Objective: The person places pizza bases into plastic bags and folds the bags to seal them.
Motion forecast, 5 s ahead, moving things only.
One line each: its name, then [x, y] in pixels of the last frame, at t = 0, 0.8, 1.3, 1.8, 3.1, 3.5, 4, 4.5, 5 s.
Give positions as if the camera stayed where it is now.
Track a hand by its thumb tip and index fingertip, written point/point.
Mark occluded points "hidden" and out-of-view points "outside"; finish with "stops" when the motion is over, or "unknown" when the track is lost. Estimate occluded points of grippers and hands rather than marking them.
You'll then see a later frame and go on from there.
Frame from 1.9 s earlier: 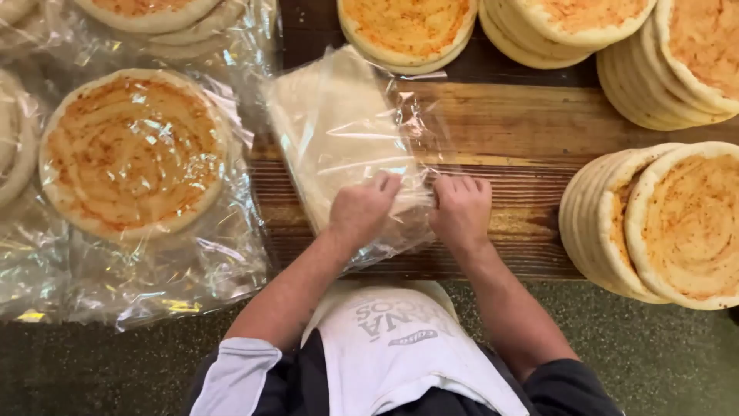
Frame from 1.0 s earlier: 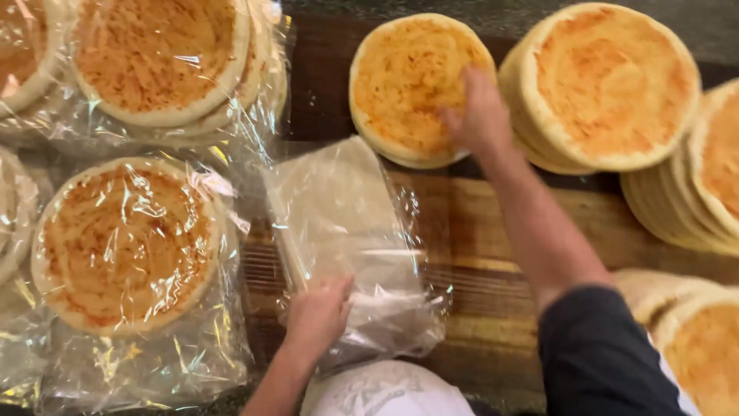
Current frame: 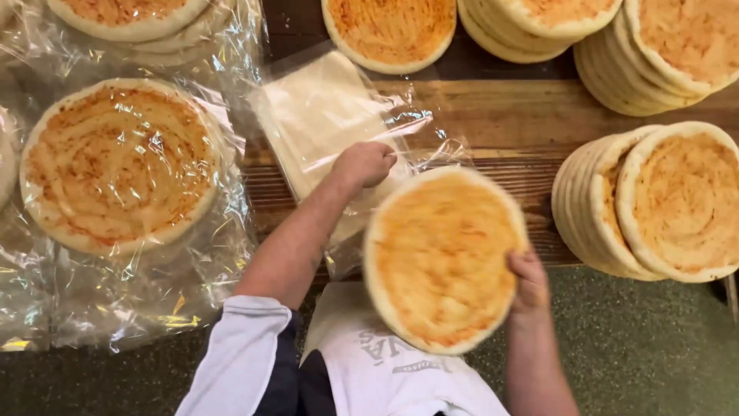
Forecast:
sauced pizza base: [445, 259] [408, 203] outside [106, 176] [108, 165] stops
clear plastic bag: [387, 144] [399, 196] [267, 52] [137, 208] [118, 199] stops
clear plastic bag: hidden hidden hidden hidden hidden [377, 237] [527, 210] [422, 174] [415, 128]
pack of plastic bags: [329, 144] [329, 144] [329, 144] [329, 144] [347, 153] stops
left hand: [393, 156]/[394, 153] [335, 289]/[334, 288] outside [187, 277]/[150, 227] [362, 248]/[339, 204] [358, 225]/[324, 185] [399, 201]/[409, 188] [360, 69]/[346, 32] [465, 202]/[452, 181]
right hand: [505, 256]/[507, 233] [486, 295]/[490, 297] [561, 111]/[538, 82] [282, 230]/[284, 213] [372, 212]/[366, 201] [382, 309]/[401, 318] [575, 204]/[555, 109] [505, 131]/[506, 118] [471, 179]/[472, 183]

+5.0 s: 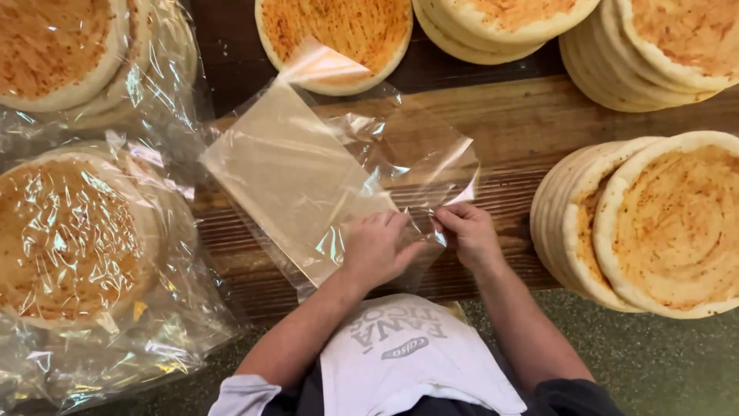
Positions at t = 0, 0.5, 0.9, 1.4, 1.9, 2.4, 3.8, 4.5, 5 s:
sauced pizza base: [335, 28] [335, 28] [335, 28] [335, 28] [335, 28] [335, 28] [401, 267] [359, 247] [324, 247]
clear plastic bag: [369, 162] [383, 180] [376, 165] [390, 176] [320, 168] [339, 164] [339, 159] [328, 162] [324, 263]
left hand: [421, 246]/[409, 221] [417, 227]/[414, 220] [427, 256]/[419, 239] [365, 179]/[368, 171] [243, 237]/[238, 232] [310, 222]/[311, 223] [332, 198]/[340, 193] [273, 253]/[265, 249] [188, 309]/[197, 311]
right hand: [436, 210]/[438, 213] [458, 219]/[468, 209] [423, 223]/[429, 237] [417, 261]/[431, 252] [419, 221]/[420, 225] [388, 230]/[394, 199] [441, 283]/[453, 264] [418, 205]/[426, 203] [495, 281]/[489, 275]

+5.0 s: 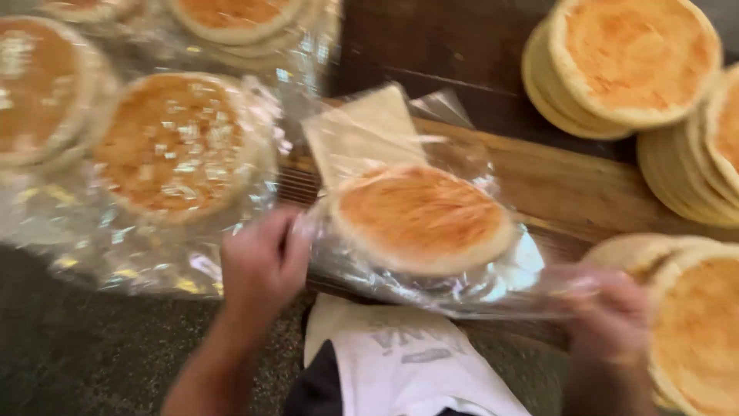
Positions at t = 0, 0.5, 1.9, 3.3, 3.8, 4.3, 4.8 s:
sauced pizza base: [421, 217] [187, 28] [168, 137] stops
clear plastic bag: [416, 231] [289, 72] [164, 167] stops
clear plastic bag: hidden [320, 233] [443, 162] [429, 193] [434, 168] [448, 168] [470, 156]
left hand: [302, 221]/[306, 227] outside [439, 264]/[439, 251] [448, 211]/[448, 206] [349, 206]/[354, 197] [426, 193]/[421, 190] [443, 207]/[439, 208]
right hand: [566, 297]/[561, 291] [415, 280]/[395, 264] [481, 249]/[504, 238] [440, 270]/[475, 253] [497, 259]/[500, 260] [485, 277]/[510, 254] [738, 367]/outside

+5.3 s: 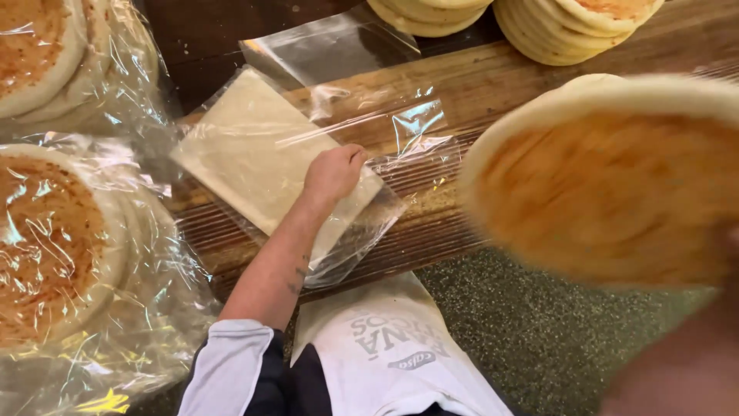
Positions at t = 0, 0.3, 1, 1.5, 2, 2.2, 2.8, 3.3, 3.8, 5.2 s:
sauced pizza base: [480, 200] [391, 228] [386, 220] [402, 187] outside outside [245, 30] stops
clear plastic bag: [352, 110] [346, 108] [370, 159] [401, 209] outside [242, 22] [248, 61] stops
pack of plastic bags: [281, 171] [281, 171] [281, 171] [281, 171] [281, 171] [281, 171] [389, 195] [400, 137] [398, 135] [398, 142]
left hand: [365, 153]/[366, 152] [357, 160]/[361, 161] [321, 264]/[316, 257] [299, 259]/[314, 253] unknown

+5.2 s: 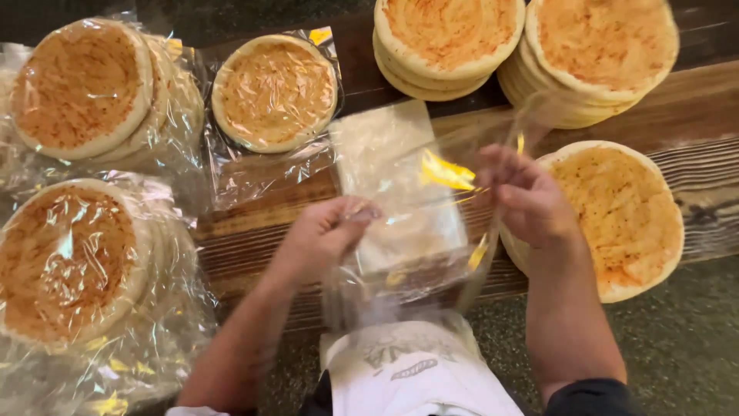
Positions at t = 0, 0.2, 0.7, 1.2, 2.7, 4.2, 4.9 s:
sauced pizza base: [612, 220] [612, 220] [612, 220] [612, 220] [612, 220] [595, 219] [595, 225]
clear plastic bag: [421, 231] [402, 237] [420, 270] [400, 249] [379, 201] [395, 167] [379, 166]
left hand: [368, 220]/[376, 218] [357, 209]/[359, 198] [280, 208]/[274, 191] [420, 277]/[412, 260] [311, 198]/[310, 197] [371, 214]/[377, 215] [368, 195]/[370, 178]
right hand: [489, 194]/[489, 172] [464, 203]/[466, 209] [471, 271]/[474, 272] [409, 258]/[416, 268] [436, 239]/[452, 244] [616, 192]/[663, 189] [622, 268]/[657, 293]

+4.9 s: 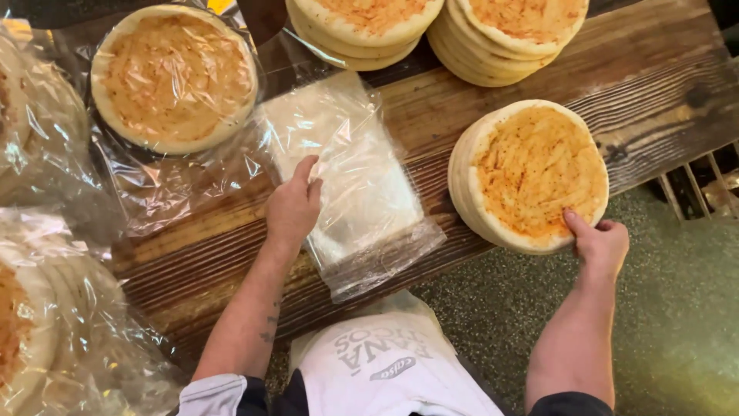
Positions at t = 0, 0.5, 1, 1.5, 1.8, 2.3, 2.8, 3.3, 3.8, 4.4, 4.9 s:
sauced pizza base: [539, 173] [537, 171] [542, 157] [353, 252] [343, 241] [343, 241] [338, 221] [332, 273] outside [131, 204] [153, 67]
clear plastic bag: [323, 144] [332, 146] [329, 137] [308, 140] [313, 137] [336, 178] [324, 196] [333, 289] outside [48, 157] [155, 100]
left hand: [317, 179]/[316, 159] [320, 167]/[324, 160] [316, 163]/[320, 159] [310, 174]/[316, 171] [311, 210]/[308, 207] [273, 285]/[271, 281] [300, 299]/[303, 314] outside unknown
right hand: [567, 210]/[597, 227] [572, 205]/[602, 215] [588, 194]/[613, 167] [406, 219]/[406, 193] [366, 183]/[382, 152] [418, 242]/[421, 243] [377, 267]/[377, 224] [508, 155]/[495, 140] [131, 241]/[92, 238] outside [294, 128]/[274, 108]

